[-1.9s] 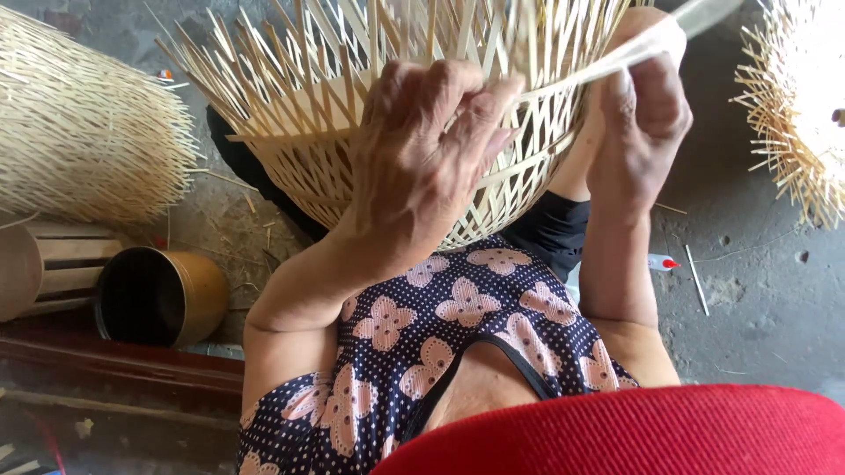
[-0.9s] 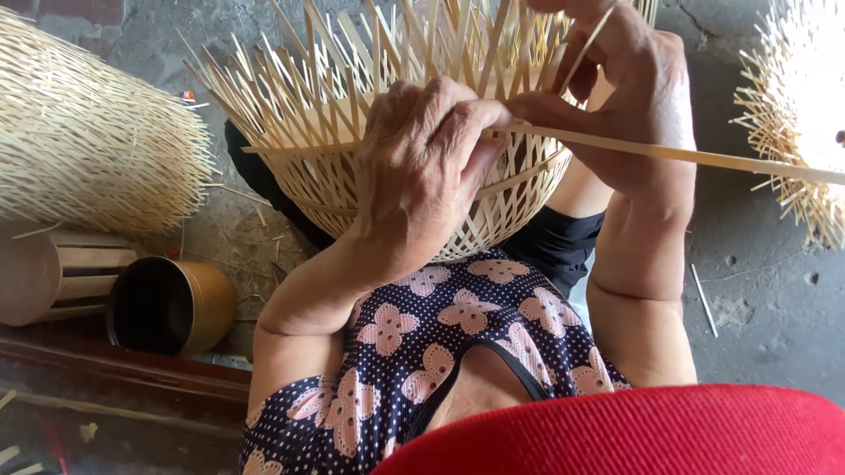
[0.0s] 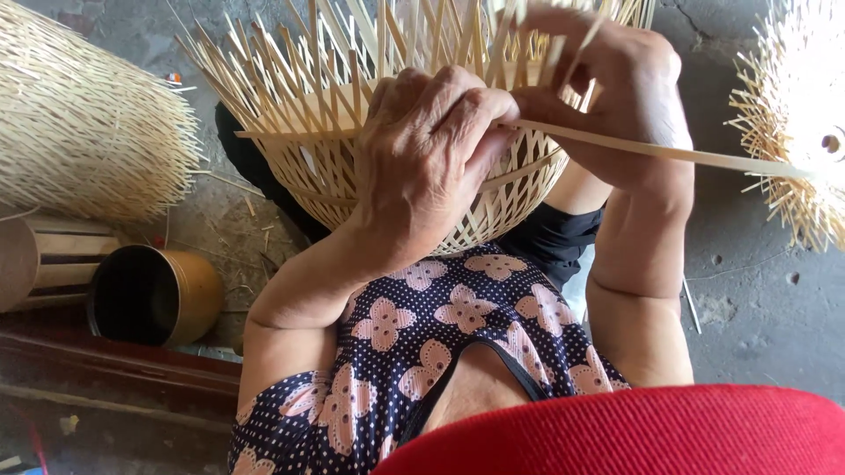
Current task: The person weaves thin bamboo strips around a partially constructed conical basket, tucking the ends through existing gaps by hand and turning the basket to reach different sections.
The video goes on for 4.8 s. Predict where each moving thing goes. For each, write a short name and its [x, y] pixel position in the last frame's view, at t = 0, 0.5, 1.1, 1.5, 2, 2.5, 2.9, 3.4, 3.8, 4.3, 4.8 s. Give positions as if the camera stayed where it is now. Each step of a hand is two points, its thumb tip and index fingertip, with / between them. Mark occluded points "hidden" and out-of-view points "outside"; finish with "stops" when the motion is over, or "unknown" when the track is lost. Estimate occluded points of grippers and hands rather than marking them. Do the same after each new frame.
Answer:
partially woven bamboo basket: [412, 121] [406, 121] [409, 120] [410, 120] [414, 126] [419, 118] [414, 136] [424, 136] [417, 124] [410, 131] [404, 132]
long thin bamboo strip: [660, 150] [672, 145] [671, 175] [568, 70] [561, 87] hidden hidden hidden hidden hidden hidden
left hand: [511, 118]/[496, 112] [515, 108]/[491, 103] [499, 95]/[490, 93] [482, 95]/[500, 79] [501, 82]/[483, 76] [516, 60]/[497, 25] [210, 100]/[183, 79] [250, 143]/[289, 116] [239, 113]/[230, 98] [376, 96]/[310, 50] [405, 112]/[380, 109]
right hand: [500, 103]/[527, 63] [540, 98]/[562, 88] [520, 125]/[537, 116] [573, 84]/[596, 57] [556, 78]/[570, 75] [549, 78]/[566, 76] [554, 95]/[573, 95] [508, 154]/[534, 155] [489, 128]/[505, 131] [482, 130]/[498, 134] [474, 134]/[492, 136]

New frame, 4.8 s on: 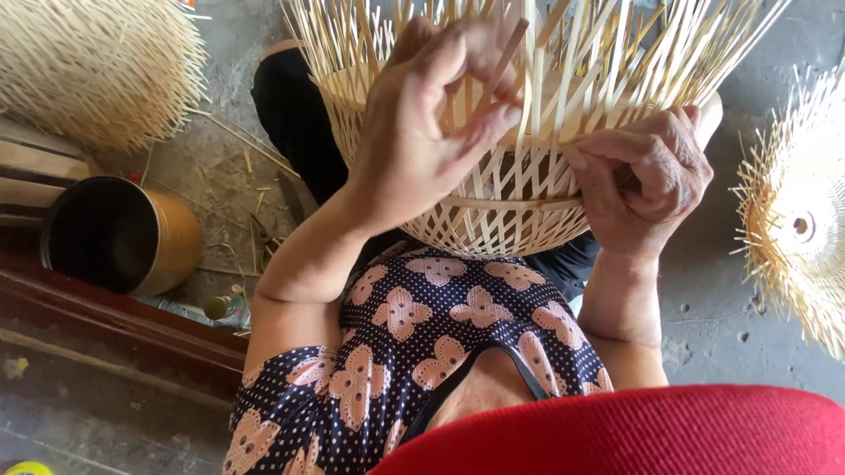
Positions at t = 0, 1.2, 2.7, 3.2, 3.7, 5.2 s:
long thin bamboo strip: hidden [696, 151] [761, 115] [763, 98] [742, 74] [726, 179]
left hand: [515, 99]/[498, 89] [558, 149]/[572, 121] [543, 133]/[543, 126] [533, 89]/[532, 41] [566, 96]/[570, 46] [572, 137]/[573, 129]
right hand: [563, 141]/[586, 148] [637, 155]/[669, 142] [608, 127]/[631, 128] [601, 130]/[635, 128] [597, 130]/[633, 129] [598, 128]/[644, 101]

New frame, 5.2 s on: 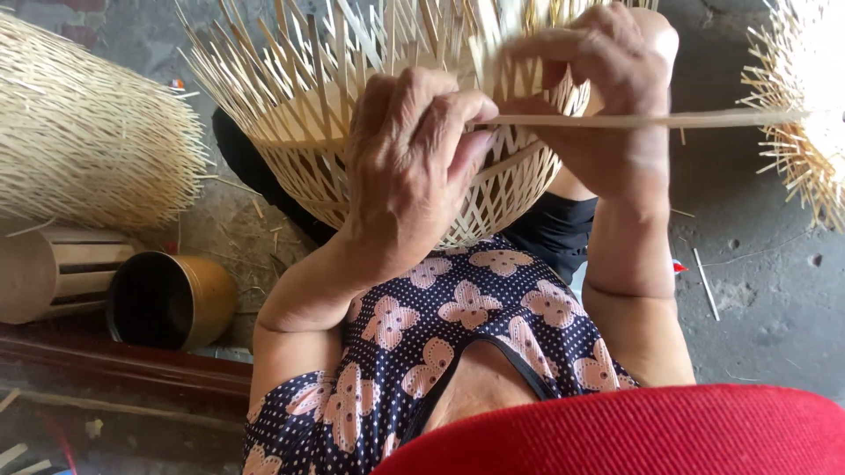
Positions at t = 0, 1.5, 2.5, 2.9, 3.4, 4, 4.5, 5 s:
partially woven bamboo basket: [403, 125] [404, 122] [415, 147] [431, 139] [427, 125] [438, 125] [433, 129] [425, 132]
long thin bamboo strip: [647, 120] [543, 81] hidden hidden hidden hidden hidden hidden
left hand: [487, 119]/[473, 114] [469, 112]/[473, 97] [225, 149]/[228, 132] [262, 126]/[270, 101] [335, 142]/[311, 127] [377, 119]/[357, 122] [408, 118]/[389, 117] [443, 117]/[414, 111]
right hand: [509, 102]/[535, 65] [571, 82]/[586, 73] [528, 149]/[562, 139] [516, 164]/[547, 168] [489, 129]/[527, 132] [489, 127]/[522, 133] [484, 127]/[520, 130] [475, 130]/[518, 133]

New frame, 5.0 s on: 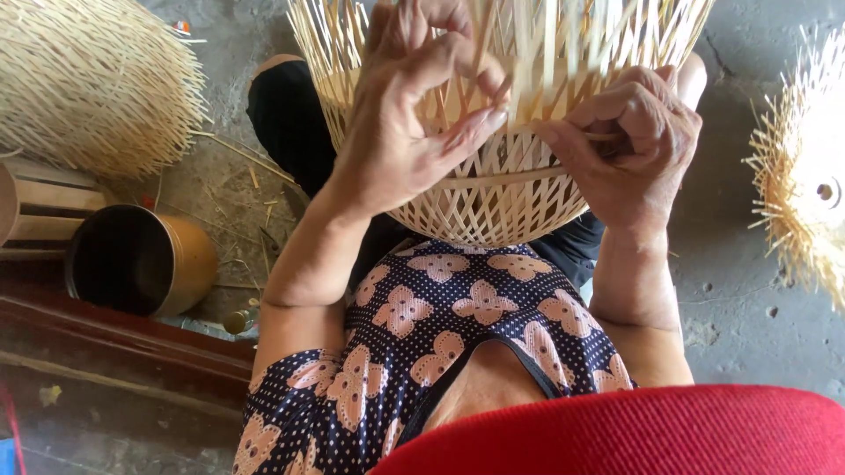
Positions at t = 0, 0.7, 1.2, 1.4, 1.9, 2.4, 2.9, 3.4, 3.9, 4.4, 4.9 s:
partially woven bamboo basket: [488, 116] [479, 111] [485, 114] [483, 117] [477, 108] [478, 104] [488, 110] [509, 109] [499, 112] [491, 113] [490, 99]
long thin bamboo strip: hidden [670, 145] [706, 194] [701, 213] [684, 168] [671, 125] [787, 109] [728, 124] [730, 160] [718, 175] [705, 104]
left hand: [512, 103]/[490, 91] [535, 138]/[532, 114] [536, 136]/[517, 119] [531, 133]/[513, 121] [527, 125]/[509, 108] [510, 130]/[508, 105] [506, 125]/[501, 98] [511, 134]/[539, 106] [535, 142]/[542, 120] [552, 137]/[535, 123] [561, 119]/[548, 120]
right hand: [536, 123]/[581, 131] [608, 129]/[651, 94] [557, 107]/[585, 92] [534, 118]/[566, 87] [546, 95]/[577, 92] [542, 147]/[551, 145] [605, 107]/[636, 107] [660, 120]/[687, 96] [586, 122]/[614, 74] [591, 118]/[610, 107] [603, 154]/[645, 141]

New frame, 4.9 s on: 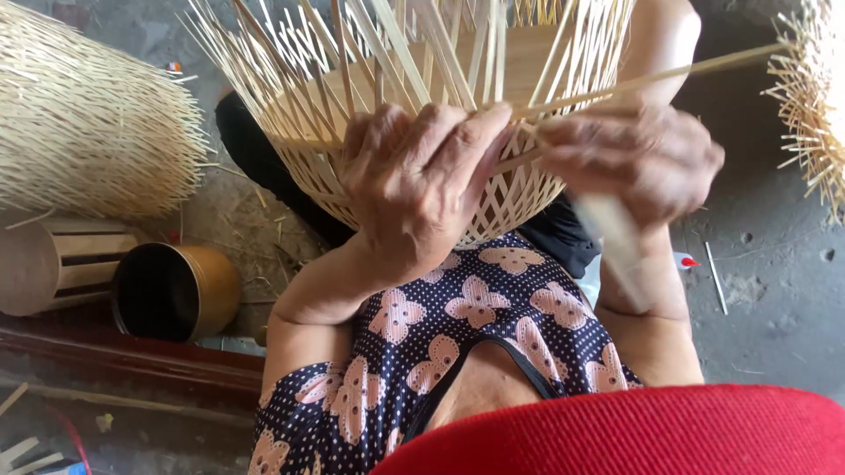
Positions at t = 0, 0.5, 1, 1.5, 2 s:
long thin bamboo strip: [647, 82] [699, 18] [644, 9] [647, 5] [648, 16]
left hand: [500, 124]/[485, 128] [465, 140]/[448, 120] [435, 94]/[416, 84] [460, 105]/[418, 63] [473, 96]/[438, 59]
right hand: [553, 151]/[589, 134] [553, 103]/[588, 99] [576, 104]/[613, 106] [572, 108]/[607, 108] [562, 111]/[598, 109]

